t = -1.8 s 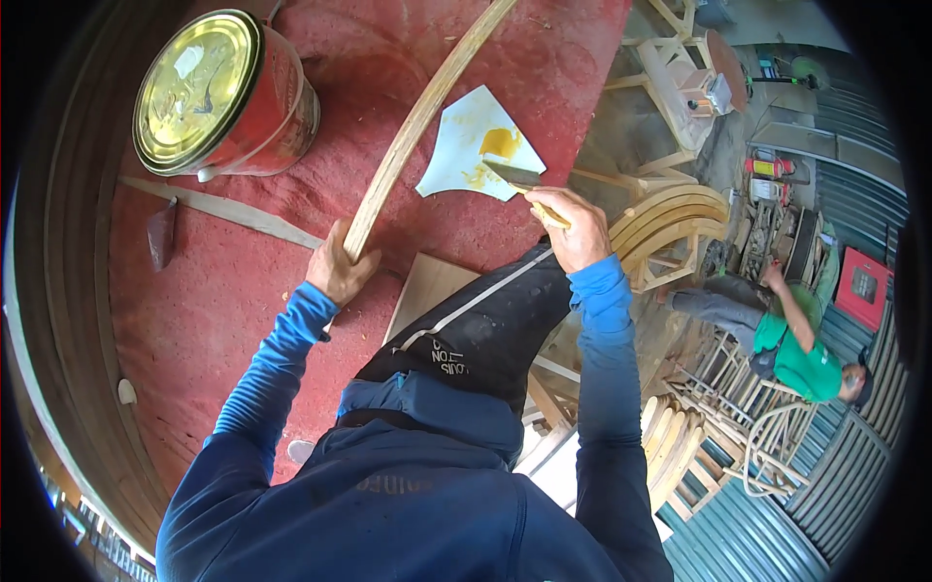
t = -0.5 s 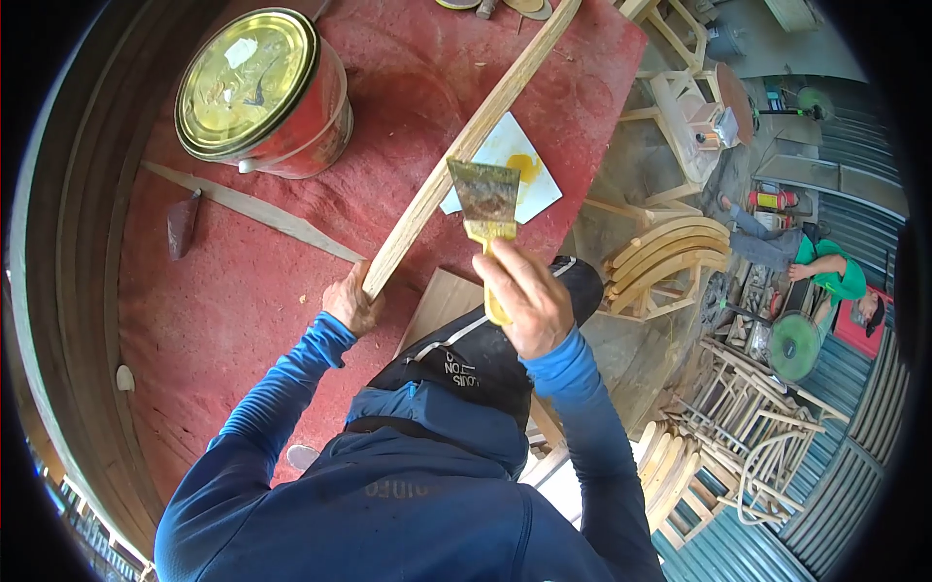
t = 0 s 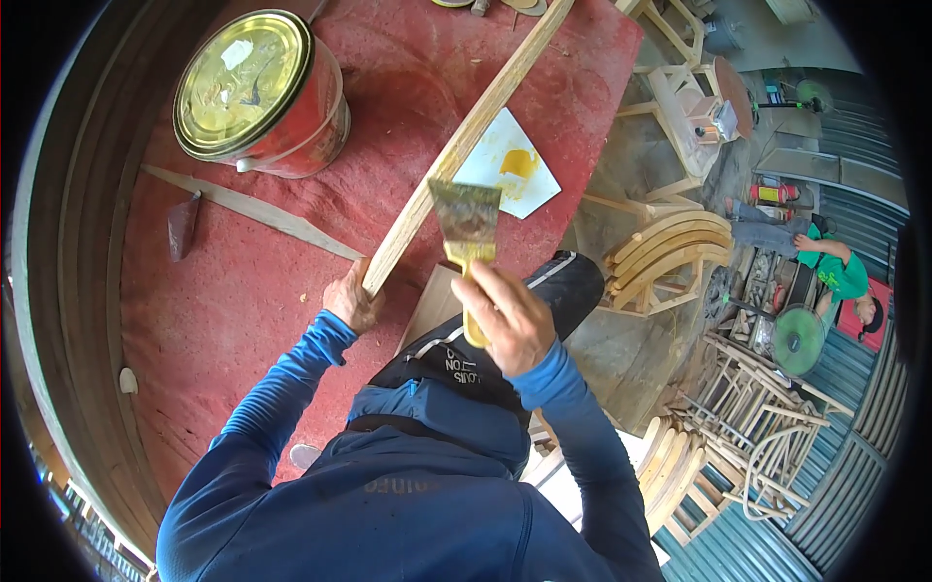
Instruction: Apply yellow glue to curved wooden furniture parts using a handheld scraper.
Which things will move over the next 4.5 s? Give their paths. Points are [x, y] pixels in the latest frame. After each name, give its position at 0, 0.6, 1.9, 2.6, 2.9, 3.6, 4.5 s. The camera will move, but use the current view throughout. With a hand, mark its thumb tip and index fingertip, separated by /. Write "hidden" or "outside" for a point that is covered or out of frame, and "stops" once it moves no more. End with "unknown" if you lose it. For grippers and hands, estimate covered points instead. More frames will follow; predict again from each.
yellow-handled metal scraper: [469, 250] [539, 222] [517, 238] [493, 257] [492, 246] [513, 231] [476, 276]
left hand: [376, 293]/[370, 267] [380, 296]/[372, 269] [418, 278]/[406, 256] stops
right hand: [481, 303]/[465, 277] [535, 243]/[534, 215] [522, 294]/[516, 268] [506, 307]/[492, 276] [505, 299]/[489, 268] [518, 287]/[506, 263] [501, 308]/[493, 279]

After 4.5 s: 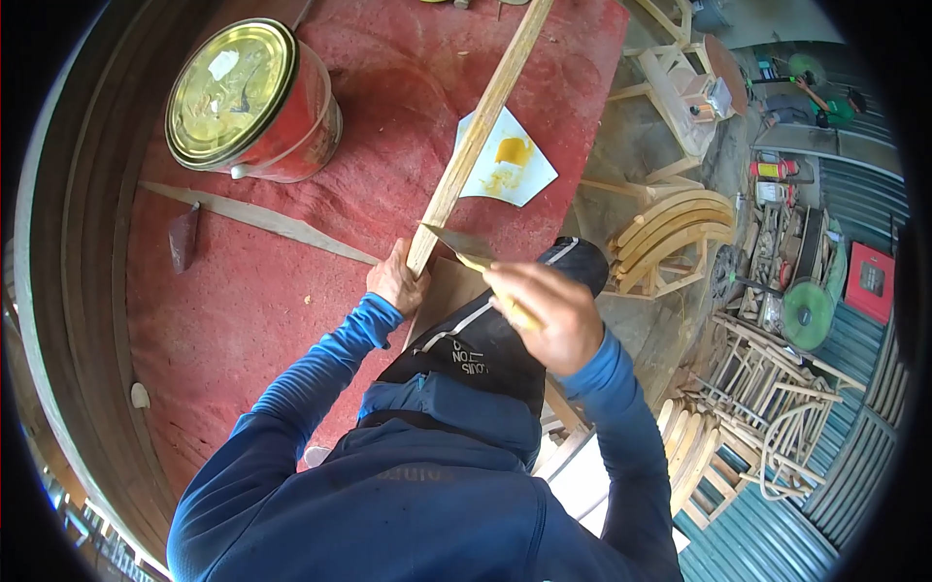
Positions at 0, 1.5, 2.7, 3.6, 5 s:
curved wooden strip: [470, 145] [434, 141] [479, 176] [483, 199] [500, 192]
yellow-handled metal scraper: [478, 265] [531, 193] [595, 259] [538, 328] [550, 345]
left hand: [423, 273]/[408, 252] [419, 271]/[409, 248] [420, 229]/[454, 222] [442, 230]/[466, 236] [453, 226]/[477, 224]
right hand: [505, 296]/[495, 267] [537, 214]/[537, 194] [642, 290]/[639, 265] [550, 373]/[557, 367] [555, 398]/[563, 381]

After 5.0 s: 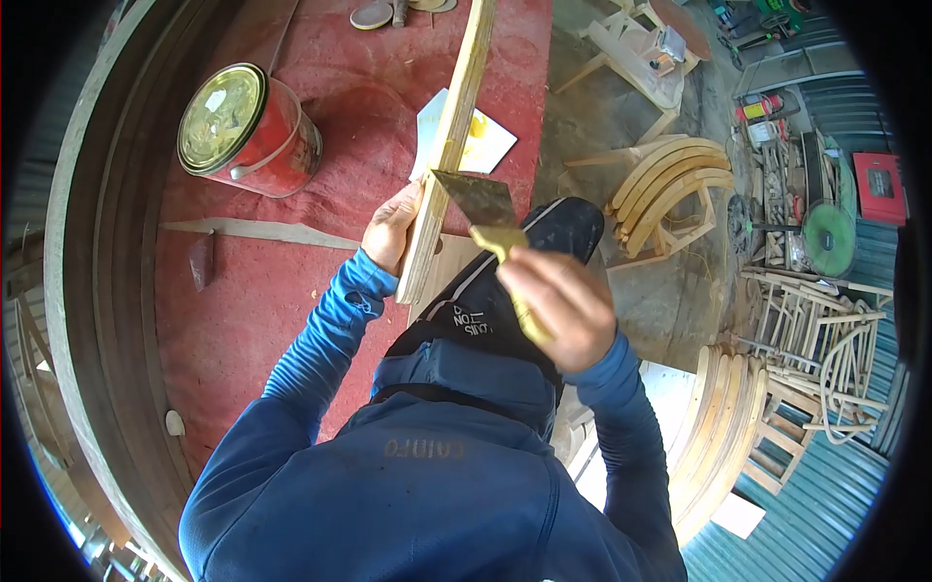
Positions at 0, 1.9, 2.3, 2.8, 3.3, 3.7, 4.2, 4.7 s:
curved wooden strip: [449, 150] [448, 155] [423, 152] [408, 155] [435, 160] [411, 158] [408, 151] [433, 145]
yellow-handled metal scraper: [498, 240] [510, 269] [546, 213] [486, 253] [494, 285] [502, 272] [471, 250] [517, 184]
left hand: [415, 186]/[439, 184] [414, 165]/[445, 178] [396, 174]/[427, 172] [380, 182]/[408, 185] [403, 178]/[429, 165] [379, 163]/[415, 167] [375, 168]/[415, 162] [389, 184]/[418, 183]
right hand: [526, 301]/[520, 271] [529, 340]/[521, 320] [586, 251]/[585, 226] [529, 280]/[525, 255] [527, 331]/[526, 318] [539, 322]/[535, 311] [510, 304]/[501, 292] [551, 231]/[554, 202]

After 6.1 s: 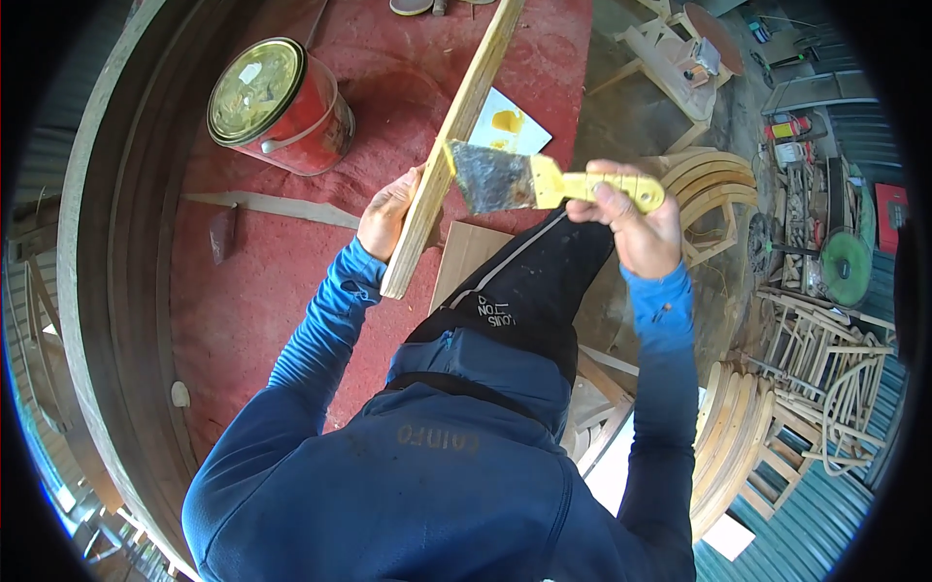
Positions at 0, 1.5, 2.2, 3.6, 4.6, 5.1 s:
curved wooden strip: [451, 140] [466, 150] [414, 164] [437, 177] [440, 155] [440, 158]
yellow-handled metal scraper: [548, 182] [518, 215] [534, 136] [524, 175] [495, 107] [497, 137]
left hand: [409, 171]/[439, 183] [419, 181]/[444, 170] [374, 200]/[408, 214] [376, 268]/[399, 295] [371, 270]/[395, 299] [372, 272]/[394, 302]
right hand: [605, 189]/[592, 166] [566, 176]/[551, 172] [598, 106]/[573, 109] [551, 204]/[551, 185] [506, 147]/[497, 117] [519, 179]/[497, 149]

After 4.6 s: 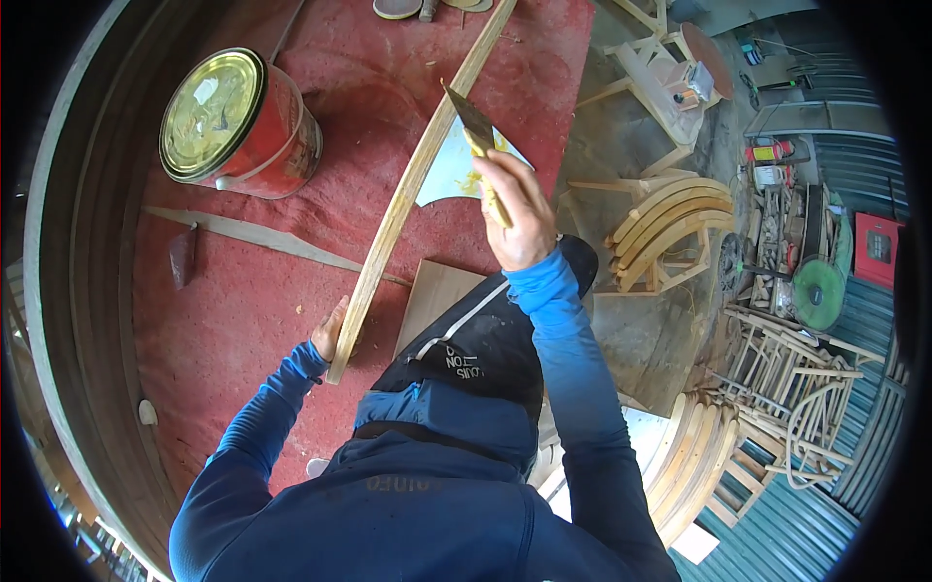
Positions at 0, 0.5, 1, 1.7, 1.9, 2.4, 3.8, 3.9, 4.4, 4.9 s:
curved wooden strip: [412, 178] [412, 180] [413, 184] [414, 181] [418, 181] [416, 188] [400, 186] stops
yellow-handled metal scraper: [479, 148] [478, 183] [456, 202] [487, 138] [476, 154] [464, 204] [444, 251] [457, 243] [420, 212] [460, 205]
right hand: [486, 193]/[481, 163] [497, 231]/[476, 200] [473, 252]/[452, 224] [504, 180]/[494, 149] [488, 187]/[476, 162] [490, 244]/[468, 216] [455, 295]/[439, 273] [469, 292]/[453, 273] [416, 263]/[407, 253] [463, 264]/[454, 248]

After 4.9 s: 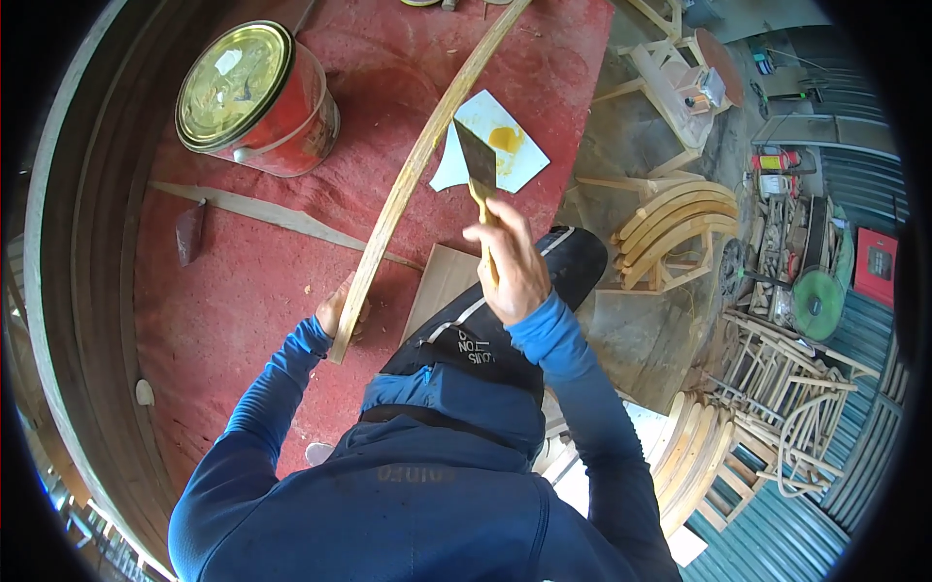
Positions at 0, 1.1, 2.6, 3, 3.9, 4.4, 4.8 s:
curved wooden strip: [412, 170] [431, 173] [427, 180] [436, 172] [428, 186] [426, 189] [416, 189]
yellow-handled metal scraper: [482, 191] [497, 176] [464, 248] [461, 251] [454, 228] [469, 215] [437, 278]
right hand: [481, 250]/[474, 232] [499, 223]/[492, 186] [488, 292]/[470, 259] [470, 303]/[454, 267] [460, 291]/[445, 254] [478, 271]/[464, 240] [469, 281]/[459, 252]

